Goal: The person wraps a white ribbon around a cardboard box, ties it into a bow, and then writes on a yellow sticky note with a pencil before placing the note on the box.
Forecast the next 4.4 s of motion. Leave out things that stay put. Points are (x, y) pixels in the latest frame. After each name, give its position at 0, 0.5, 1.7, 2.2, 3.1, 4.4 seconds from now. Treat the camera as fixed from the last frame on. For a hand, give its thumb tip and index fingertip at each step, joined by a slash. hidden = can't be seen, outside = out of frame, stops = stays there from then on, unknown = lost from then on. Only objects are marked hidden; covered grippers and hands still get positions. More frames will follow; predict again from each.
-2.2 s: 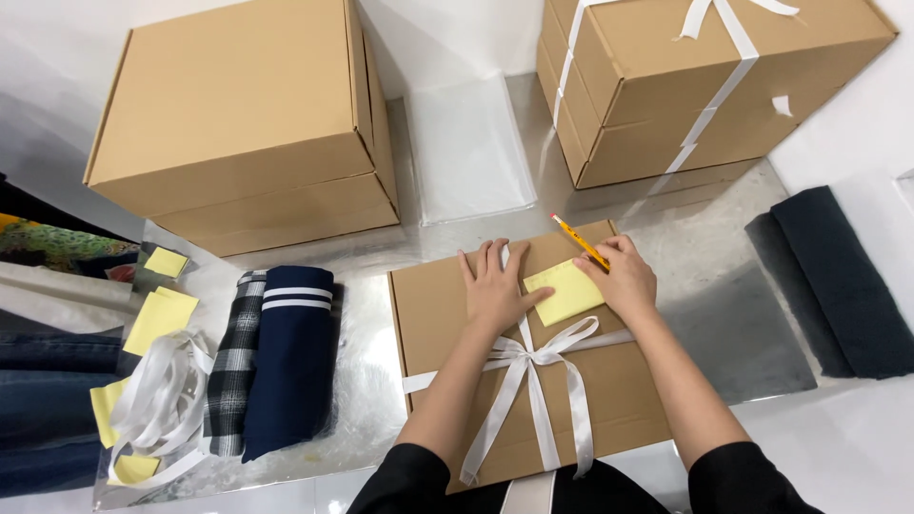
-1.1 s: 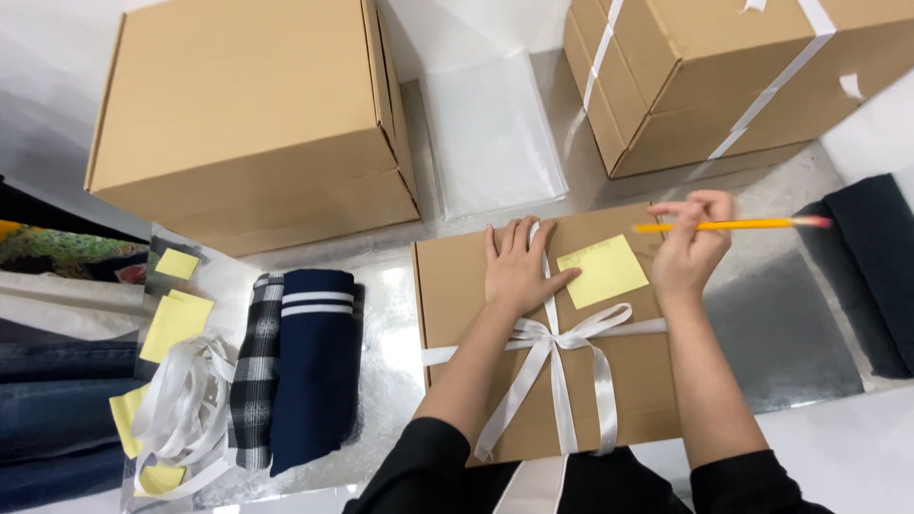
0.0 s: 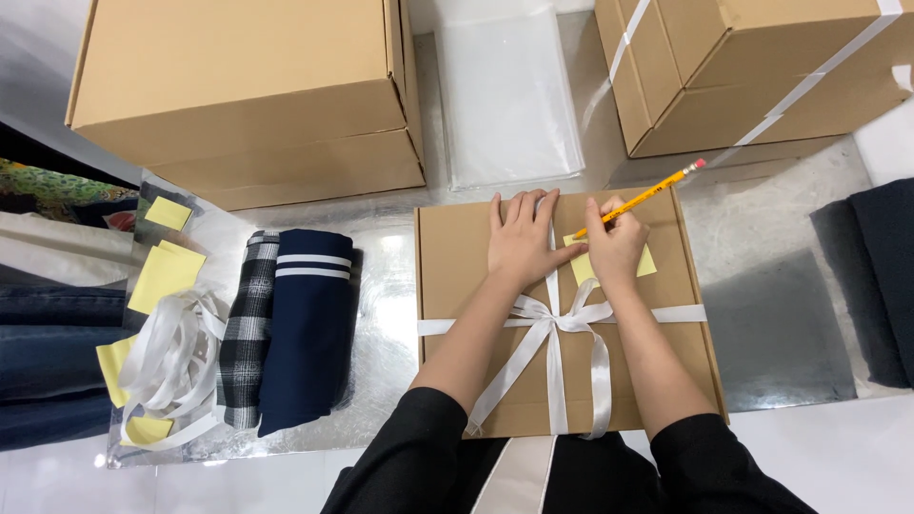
yellow pencil: (638, 198) (637, 200) (650, 194) (657, 194) (661, 192) (674, 187)
right hand: (593, 202)/(597, 224) (599, 205)/(600, 226) (605, 199)/(608, 220) (608, 197)/(608, 218) (610, 195)/(611, 219) (625, 192)/(621, 212)

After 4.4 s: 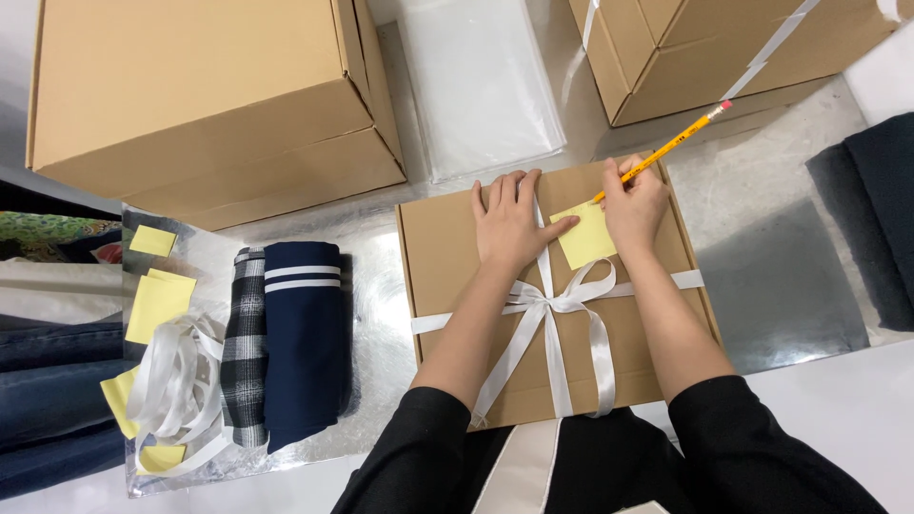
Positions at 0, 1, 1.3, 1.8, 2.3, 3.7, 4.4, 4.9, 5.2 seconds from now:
yellow pencil: (661, 151) (671, 148) (670, 150) (675, 152) (683, 151) (615, 170) (626, 172) (637, 167) (629, 166)
right hand: (611, 163)/(609, 184) (619, 162)/(620, 184) (619, 160)/(620, 183) (630, 162)/(631, 183) (634, 161)/(631, 183) (574, 183)/(579, 205) (581, 180)/(586, 204) (592, 173)/(596, 195) (588, 179)/(592, 200)

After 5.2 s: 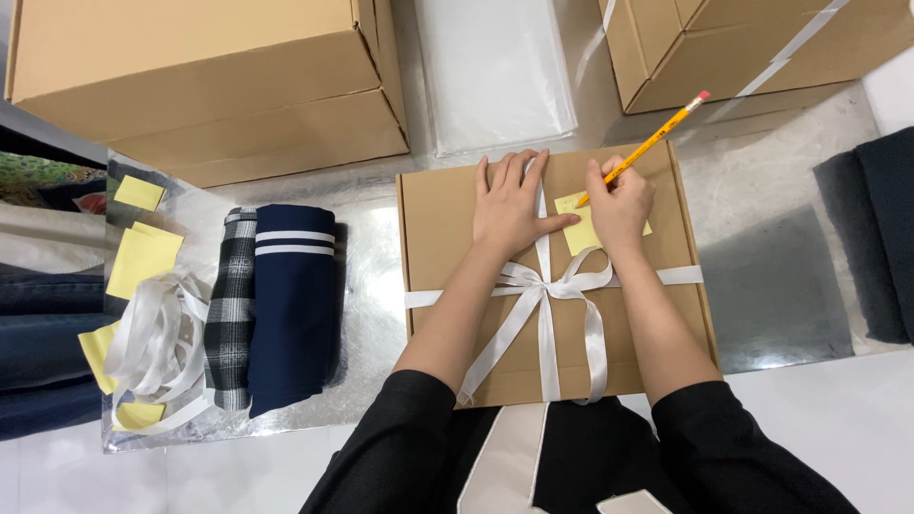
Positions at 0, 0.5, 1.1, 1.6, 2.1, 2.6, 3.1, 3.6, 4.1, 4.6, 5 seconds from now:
yellow pencil: (641, 150) (651, 149) (650, 152) (587, 182) (355, 191) (236, 175) (247, 178) (242, 185) stops
yellow sticky note with writing: (601, 220) (601, 220) (601, 220) (601, 220) (601, 220) (601, 220) (601, 220) (601, 220) (606, 206) (610, 182) (591, 194)
left hand: (576, 219)/(545, 152) (577, 220)/(547, 152) (576, 219)/(547, 153) (534, 178)/(535, 163) (357, 183)/(361, 175) (241, 167)/(246, 173) (259, 167)/(252, 169) (428, 179)/(421, 158) (532, 221)/(529, 214) (548, 217)/(536, 213) (544, 209)/(537, 212)
right hand: (595, 163)/(598, 185) (605, 160)/(606, 183) (598, 159)/(601, 185) (597, 165)/(607, 136) (392, 207)/(382, 170) (400, 191)/(392, 161) (401, 188)/(390, 171) (483, 172)/(477, 155) (629, 178)/(637, 163) (652, 151)/(651, 151) (622, 165)/(621, 162)

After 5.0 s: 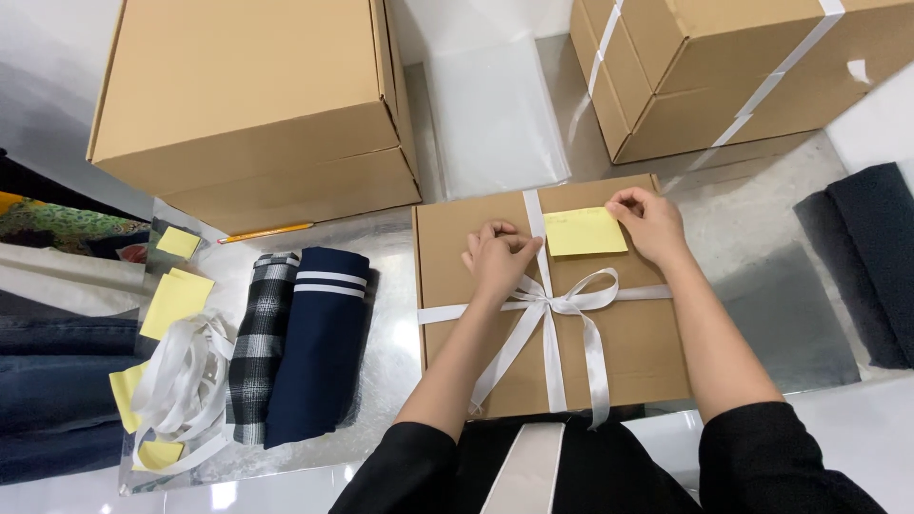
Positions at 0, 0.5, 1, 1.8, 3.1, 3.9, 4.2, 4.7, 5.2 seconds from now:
left hand: (541, 244)/(536, 248) (553, 246)/(541, 247) (551, 248)/(529, 228) (561, 267)/(545, 229) (552, 261)/(544, 227) (550, 261)/(543, 225) (555, 263)/(545, 225) stops
right hand: (610, 205)/(609, 202) (602, 197)/(602, 192) (598, 203)/(596, 198) (593, 207)/(596, 205) (578, 202)/(613, 175) (598, 209)/(608, 182) (566, 231)/(604, 177) (600, 202)/(614, 176) (617, 259)/(637, 214)

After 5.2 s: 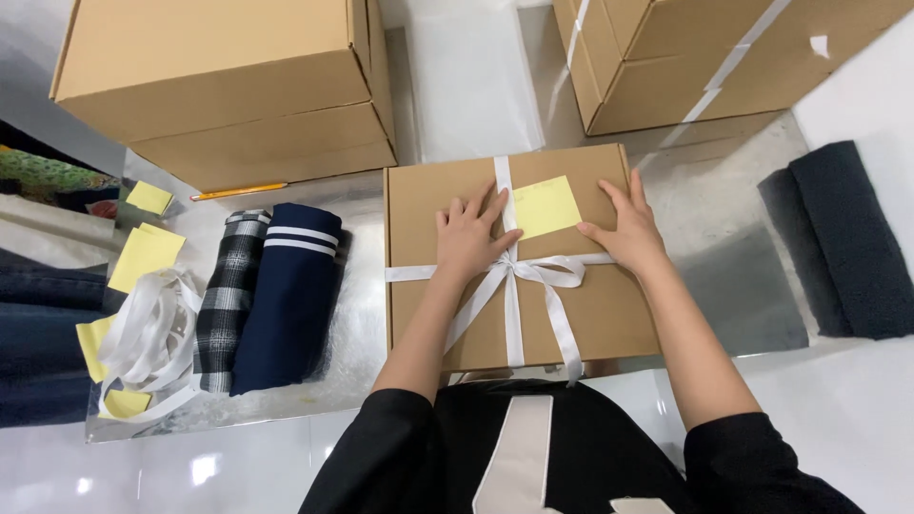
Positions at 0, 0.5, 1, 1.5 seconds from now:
yellow sticky note with writing: (544, 207) (549, 209) (546, 182) (576, 98)
cardboard box with white ribbon bow: (514, 261) (518, 260) (521, 237) (548, 188)
left hand: (520, 234)/(507, 193) (412, 245)/(394, 218) (386, 265)/(413, 262) (389, 256)/(394, 242)
right hand: (579, 227)/(601, 184) (654, 273)/(666, 256) (659, 292)/(649, 274) (737, 257)/(716, 217)

